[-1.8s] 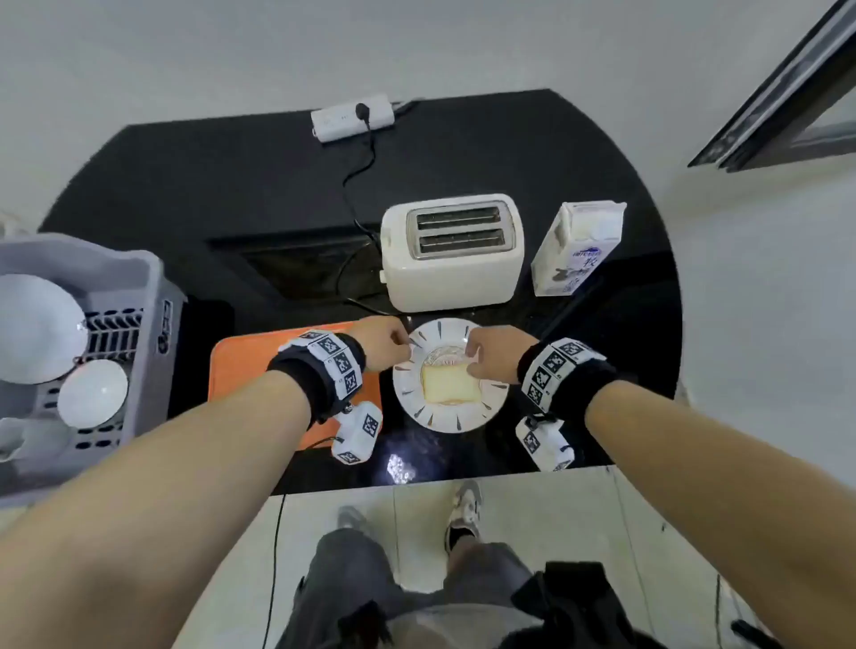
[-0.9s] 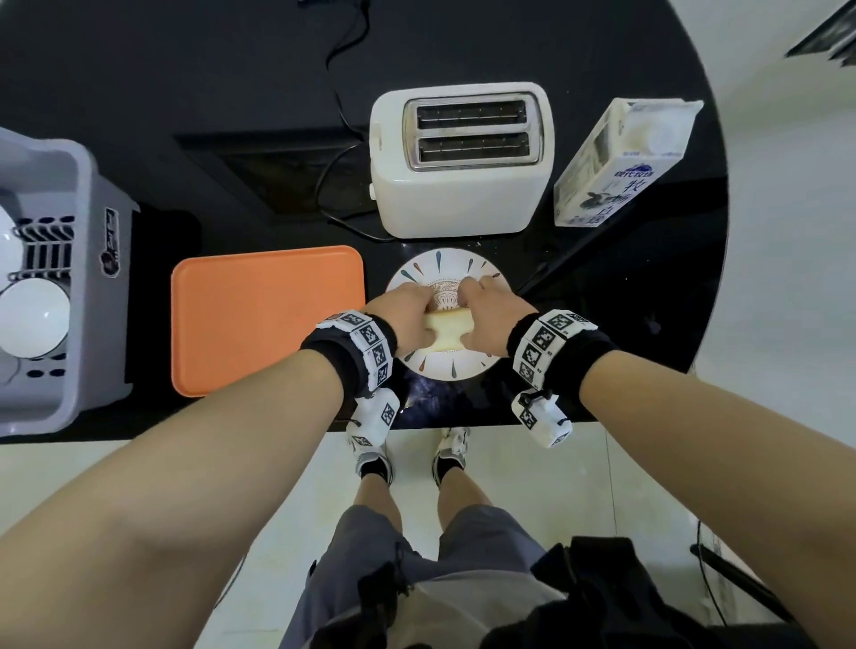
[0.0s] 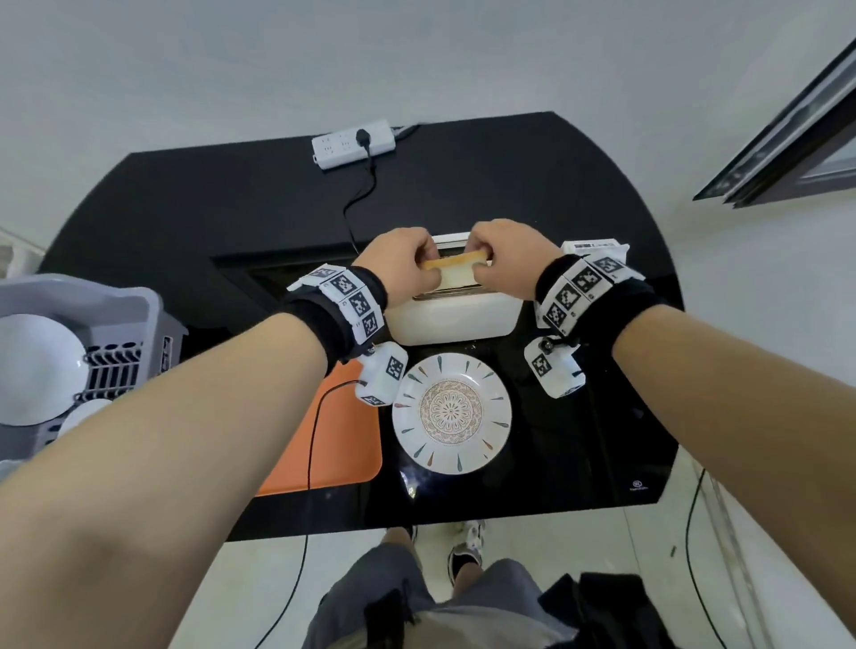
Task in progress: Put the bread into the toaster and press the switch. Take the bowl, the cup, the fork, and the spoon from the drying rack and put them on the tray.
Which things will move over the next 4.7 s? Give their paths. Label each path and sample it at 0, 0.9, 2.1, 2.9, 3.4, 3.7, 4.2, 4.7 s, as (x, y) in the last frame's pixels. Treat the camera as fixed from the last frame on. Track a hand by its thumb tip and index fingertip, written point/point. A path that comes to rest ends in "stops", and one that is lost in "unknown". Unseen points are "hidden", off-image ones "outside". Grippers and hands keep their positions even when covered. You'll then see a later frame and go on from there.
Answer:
slice of bread: (455, 269) (426, 277) hidden hidden hidden hidden hidden hidden
wide white bowl: (36, 369) (36, 369) (36, 369) (36, 369) (43, 363) (64, 358) (29, 371) outside
small white cup: (83, 415) (83, 415) (83, 415) (83, 415) (83, 415) (83, 415) (90, 436) (77, 398)
left hand: (433, 277)/(431, 266) (367, 253)/(363, 261) (377, 282)/(365, 310) (91, 368)/(100, 382) outside outside outside outside
right hand: (477, 268)/(472, 259) (433, 270)/(432, 254) (386, 287)/(386, 250) (212, 352)/(223, 342) (55, 383)/(76, 385) (91, 394)/(116, 399) (121, 402)/(130, 412) (107, 368)/(121, 378)

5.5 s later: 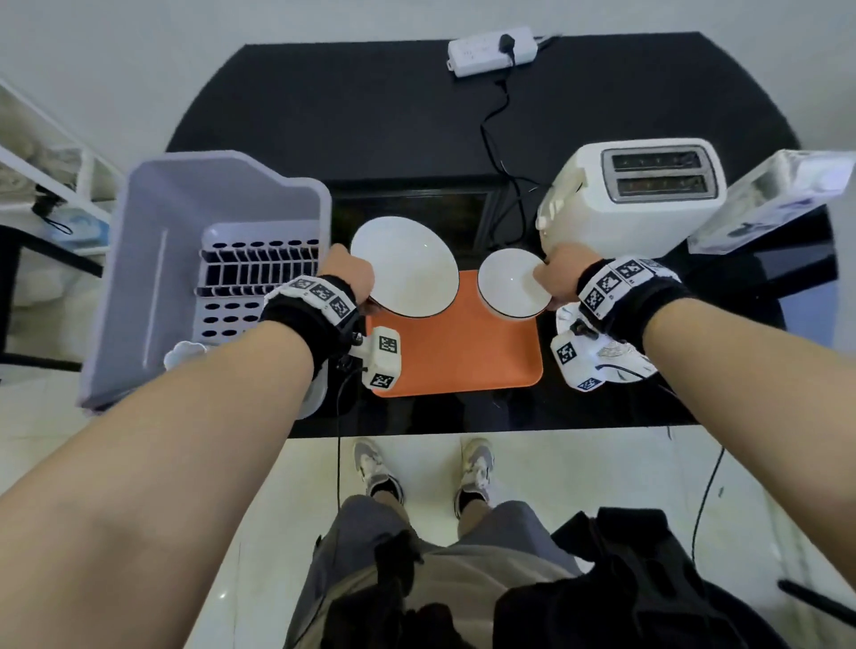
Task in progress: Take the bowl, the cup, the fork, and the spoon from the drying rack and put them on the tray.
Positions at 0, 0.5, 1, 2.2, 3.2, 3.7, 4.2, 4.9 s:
wide white bowl: (404, 266) (408, 289) (413, 310) stops
small white cup: (514, 282) (491, 298) (500, 287) (511, 273) stops
metal fork: hidden (137, 390) (137, 390) hidden (120, 335) (274, 247) (387, 242) (464, 375)
metal spoon: hidden (142, 384) (142, 384) hidden (127, 334) (266, 254) (418, 254) (513, 334)
right hand: (540, 275)/(541, 279) (520, 292)/(524, 299) (515, 294)/(535, 298) (257, 297)/(275, 315) (247, 282)/(249, 297) (282, 242)/(283, 259) (421, 253)/(416, 258) (515, 332)/(512, 341)

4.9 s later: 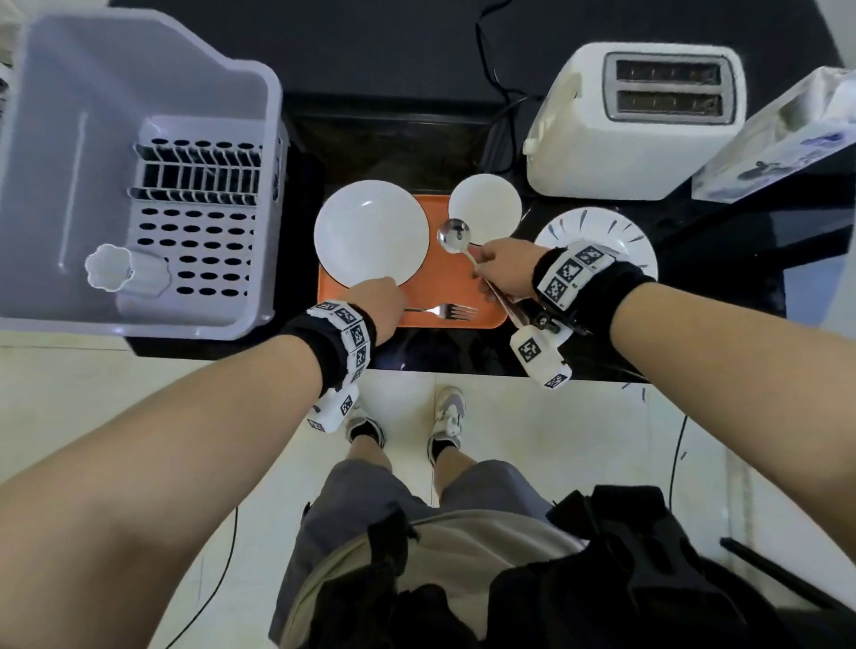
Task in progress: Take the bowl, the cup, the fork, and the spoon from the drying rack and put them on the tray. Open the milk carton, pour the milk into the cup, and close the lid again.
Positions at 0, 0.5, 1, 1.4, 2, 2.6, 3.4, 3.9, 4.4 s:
metal fork: (425, 310) (415, 312) (404, 313) (413, 314) (423, 313) stops
metal spoon: (479, 268) (465, 281) (418, 293) (427, 299) (463, 301) stops
white milk carton: (778, 138) (778, 138) (778, 138) (778, 138) (778, 138) (778, 138) (789, 141) (787, 154) (742, 180)
left hand: (386, 310)/(388, 311) (373, 310)/(381, 309) (369, 325)/(368, 324) (375, 321)/(375, 319) (384, 253)/(379, 252) (584, 137)/(568, 151) outside outside outside
right hand: (482, 267)/(478, 277) (475, 280)/(480, 284) (437, 292)/(441, 301) (461, 282)/(461, 287) (492, 260)/(496, 264) (751, 204)/(747, 220) outside outside (831, 196)/(822, 130)

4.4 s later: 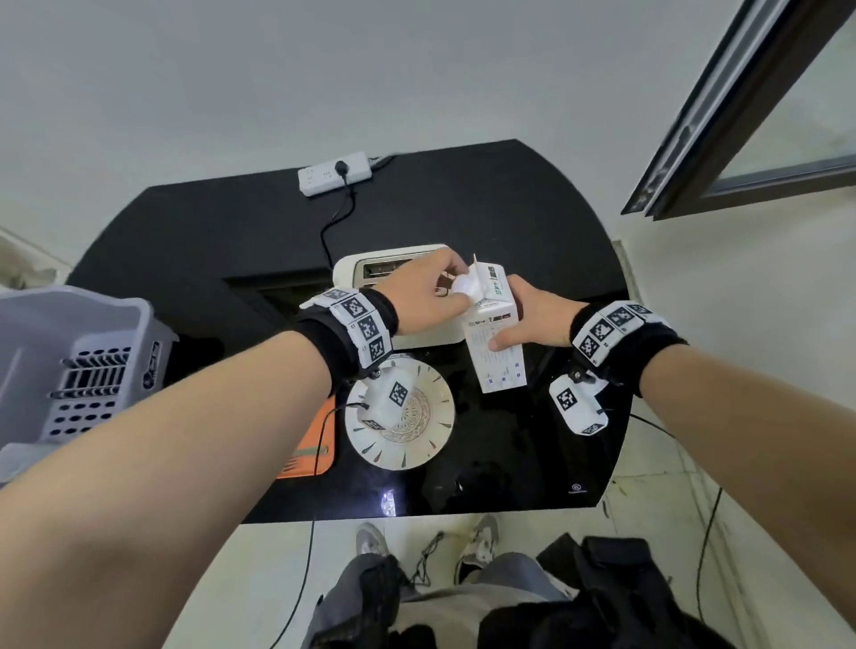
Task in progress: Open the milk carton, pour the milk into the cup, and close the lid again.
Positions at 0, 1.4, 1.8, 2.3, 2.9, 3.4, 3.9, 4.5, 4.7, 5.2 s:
white milk carton: (492, 328) (276, 380) (271, 378) (288, 393) (288, 404) (282, 404) (275, 401) (267, 394) (263, 393) (260, 387)
small white screw cap: (461, 285) (275, 319) (265, 322) (231, 351) (236, 375) stops
left hand: (469, 302)/(467, 278) (270, 315)/(265, 317) (263, 325)/(262, 321) (235, 348)/(229, 354) (234, 373)/(231, 372) stops
right hand: (492, 350)/(492, 299) (304, 388)/(325, 334) (301, 387)/(329, 337) (318, 397)/(336, 338) (323, 402)/(335, 348) (318, 399)/(332, 350) (313, 396)/(331, 352) (309, 390)/(330, 352) (308, 390)/(328, 353) (306, 392)/(325, 345)

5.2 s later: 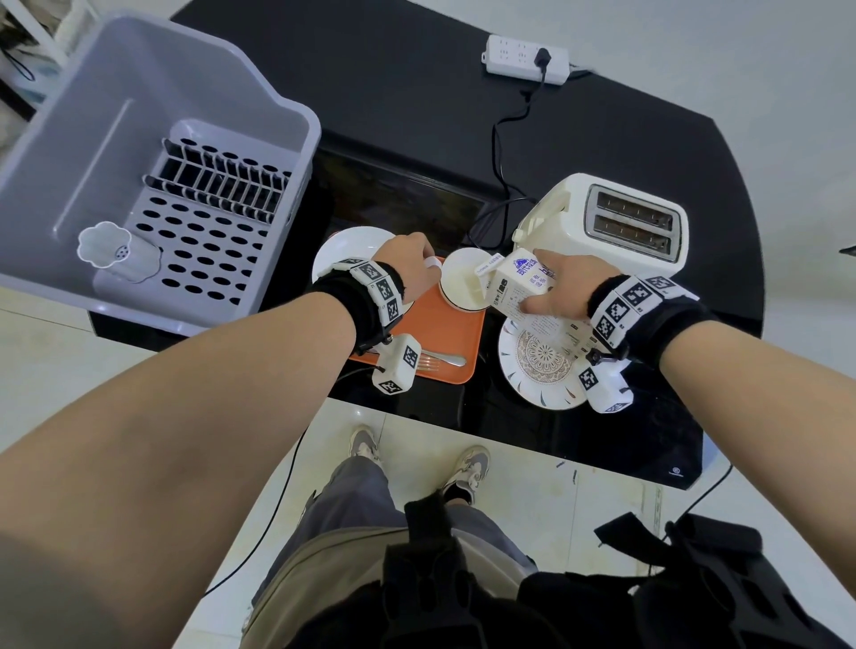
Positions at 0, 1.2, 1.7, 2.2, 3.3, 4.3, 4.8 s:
white milk carton: (527, 288) (502, 270) (523, 287) (544, 304) (777, 343) (771, 334) (770, 327)
small white screw cap: (433, 262) (421, 265) (442, 255) (466, 248) (794, 271) (805, 266) (816, 262)
left hand: (435, 260)/(426, 253) (421, 260)/(414, 256) (444, 250)/(436, 248) (467, 242)/(456, 241) (792, 263)/(739, 281) (800, 264)/(776, 274) (811, 257)/(776, 275)
right hand: (519, 306)/(536, 262) (500, 290)/(504, 225) (520, 305)/(539, 261) (544, 289)/(542, 269) (799, 331)/(782, 293) (798, 319)/(773, 306) (808, 307)/(767, 305)

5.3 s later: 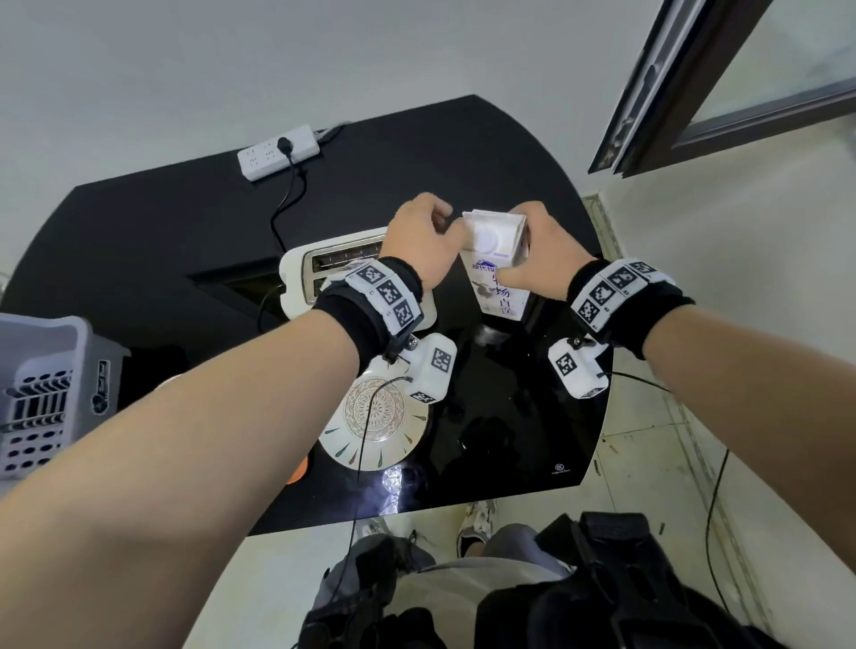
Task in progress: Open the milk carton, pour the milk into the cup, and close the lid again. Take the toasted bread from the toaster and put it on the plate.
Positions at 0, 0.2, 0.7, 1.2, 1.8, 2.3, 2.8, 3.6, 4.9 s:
white milk carton: (496, 262) (486, 266) (481, 265) (479, 256) stops
left hand: (462, 220)/(452, 216) (460, 244)/(467, 225) (457, 240)/(464, 228) (441, 233)/(438, 216) (235, 280)/(248, 307) (277, 295)/(297, 314) (279, 283)/(306, 309) (275, 284)/(296, 305) (288, 266)/(291, 262)
right hand: (499, 276)/(510, 224) (496, 282)/(495, 223) (494, 279)/(493, 209) (497, 267)/(488, 201) (329, 279)/(330, 254) (314, 272)/(327, 248) (321, 278)/(334, 245) (321, 284)/(339, 237) (343, 264)/(350, 249)

